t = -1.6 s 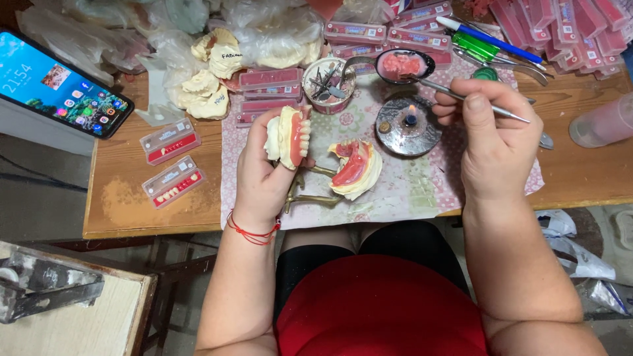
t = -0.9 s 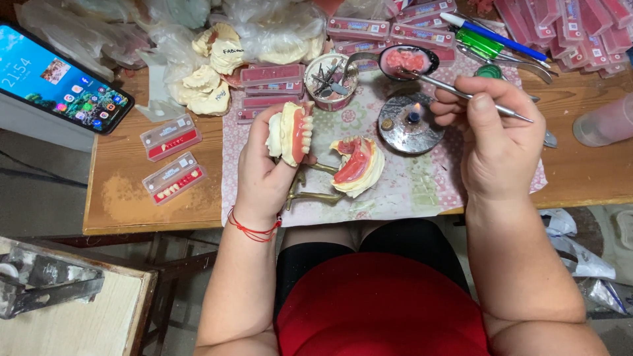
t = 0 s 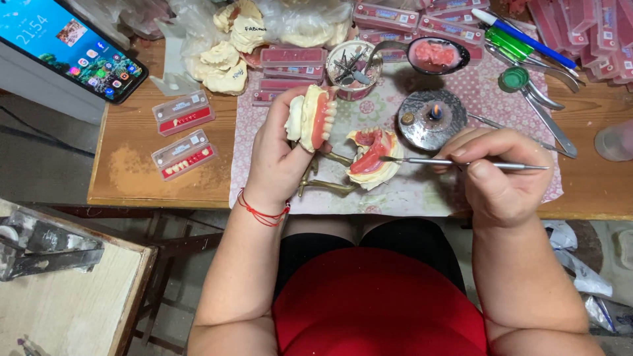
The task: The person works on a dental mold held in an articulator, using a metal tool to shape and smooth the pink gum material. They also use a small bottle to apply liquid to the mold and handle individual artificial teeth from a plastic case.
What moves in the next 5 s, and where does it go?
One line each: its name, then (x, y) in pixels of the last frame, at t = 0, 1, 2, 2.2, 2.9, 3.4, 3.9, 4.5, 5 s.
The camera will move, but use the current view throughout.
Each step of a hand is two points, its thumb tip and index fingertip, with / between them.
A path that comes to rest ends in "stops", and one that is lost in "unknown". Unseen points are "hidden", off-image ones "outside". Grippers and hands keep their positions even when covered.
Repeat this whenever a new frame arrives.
metal wax carving tool: (465, 163) (475, 156) (484, 149) (474, 157) (467, 141) (461, 146) (468, 146) (476, 140) (468, 146)
right hand: (475, 166)/(463, 156) (479, 155)/(481, 141) (480, 150)/(488, 131) (473, 159)/(481, 139) (479, 129)/(480, 122) (471, 141)/(472, 126) (476, 142)/(480, 126) (486, 135)/(491, 116) (478, 139)/(482, 124)

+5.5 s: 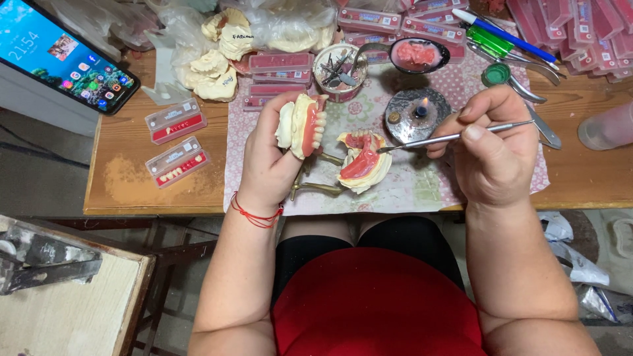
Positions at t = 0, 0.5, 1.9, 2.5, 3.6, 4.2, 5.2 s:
dental mold on brass articulator: (327, 152) (328, 153) (311, 143) (305, 142) (299, 130) stops
metal wax carving tool: (457, 136) (508, 82) (490, 130) (484, 144) stops
left hand: (313, 136)/(301, 98) (313, 134)/(302, 98) (316, 116)/(322, 89) (312, 120)/(316, 87) (213, 139)/(192, 95) (131, 171)/(133, 167) (171, 137)/(168, 132)
right hand: (467, 129)/(470, 116) (516, 75)/(527, 70) (487, 134)/(489, 134) (443, 154)/(453, 157) (416, 170)/(420, 159) (374, 155)/(379, 139) (373, 160)/(379, 143)

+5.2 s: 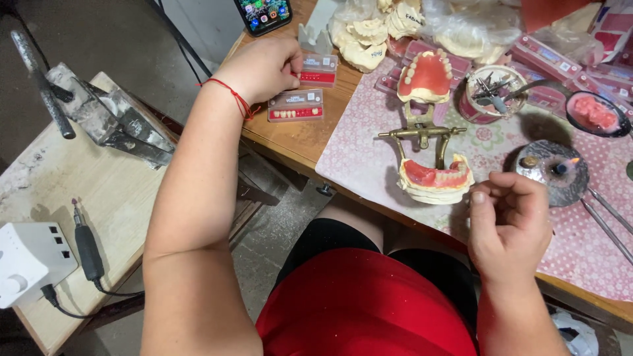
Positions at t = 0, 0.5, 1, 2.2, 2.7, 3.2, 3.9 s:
left hand: (294, 81)/(295, 74) (295, 79)/(297, 76) (292, 61)/(293, 60) (428, 172)/(429, 170) (431, 173)/(427, 172) (411, 172)/(419, 169) (416, 175)/(420, 177)
right hand: (482, 192)/(498, 179) (479, 192)/(495, 178) (480, 192)/(493, 177) (467, 189)/(478, 149) (466, 189)/(477, 150) (452, 191)/(462, 149) (454, 193)/(459, 151)

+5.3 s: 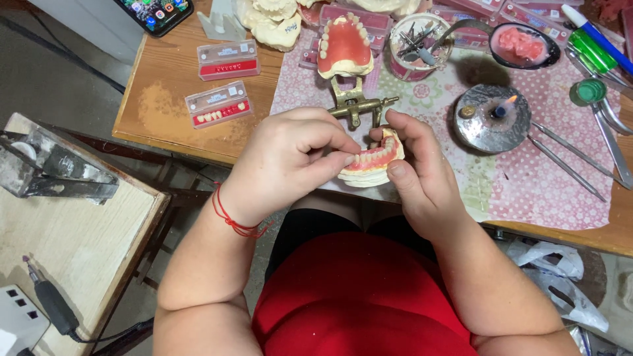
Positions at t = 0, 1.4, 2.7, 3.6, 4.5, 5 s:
dental mold on brass articulator: (358, 106) (358, 106) (345, 107) (326, 158) stops
clear plastic tooth case with red strip: (228, 59) (228, 59) (226, 58) (413, 302) (548, 322) hidden
left hand: (354, 154)/(355, 153) (353, 153)/(357, 153) (222, 57)/(199, 22) (371, 283)/(373, 271) (484, 336)/(506, 289) (486, 305)/(484, 326)
right hand: (393, 165)/(393, 117) (393, 165)/(392, 118) (394, 166)/(399, 115) (416, 328)/(414, 300) (529, 327)/(530, 313) (496, 299)/(491, 290)

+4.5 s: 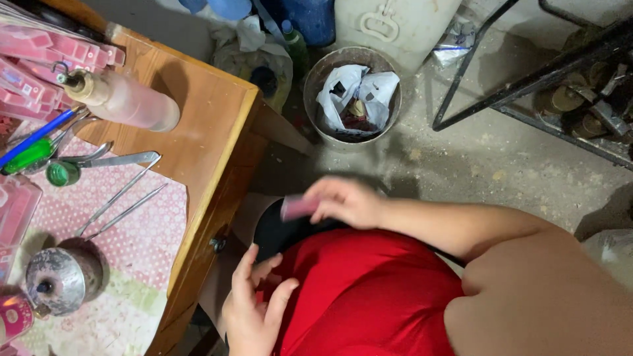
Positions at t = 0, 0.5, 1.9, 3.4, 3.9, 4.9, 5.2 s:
left hand: (294, 283)/(257, 249) (235, 312)/(256, 317) outside outside outside outside outside
right hand: (319, 207)/(309, 198) (328, 184)/(318, 187) outside/(70, 331) outside/(81, 344) outside/(81, 342) outside/(83, 343) outside/(83, 344)

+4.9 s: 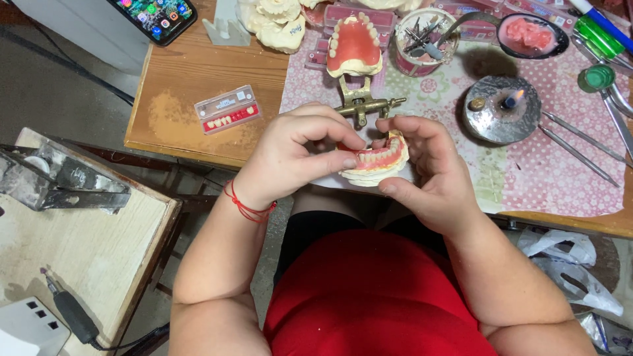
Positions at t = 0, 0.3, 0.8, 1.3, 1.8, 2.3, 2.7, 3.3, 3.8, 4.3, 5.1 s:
dental mold on brass articulator: (366, 106) (366, 106) (366, 106) (365, 106) (363, 106) (368, 124) (370, 141) (371, 142) (371, 141) (368, 134) (350, 96)
left hand: (362, 161)/(361, 147) (364, 163)/(363, 148) (362, 163)/(361, 150) (364, 161)/(361, 151) (336, 61)/(319, 27) (339, 85)/(350, 68) (348, 128)/(358, 114) (347, 131)/(356, 117) (345, 130)/(356, 115) (335, 95)/(344, 80) (320, 137)/(275, 67)
right hand: (379, 190)/(397, 123) (379, 191)/(398, 123) (379, 189)/(397, 123) (379, 190)/(396, 122) (381, 191)/(400, 119) (380, 191)/(409, 103) (380, 190)/(408, 104) (379, 191)/(405, 108) (379, 192)/(404, 108) (380, 201)/(404, 111) (370, 173)/(380, 120)

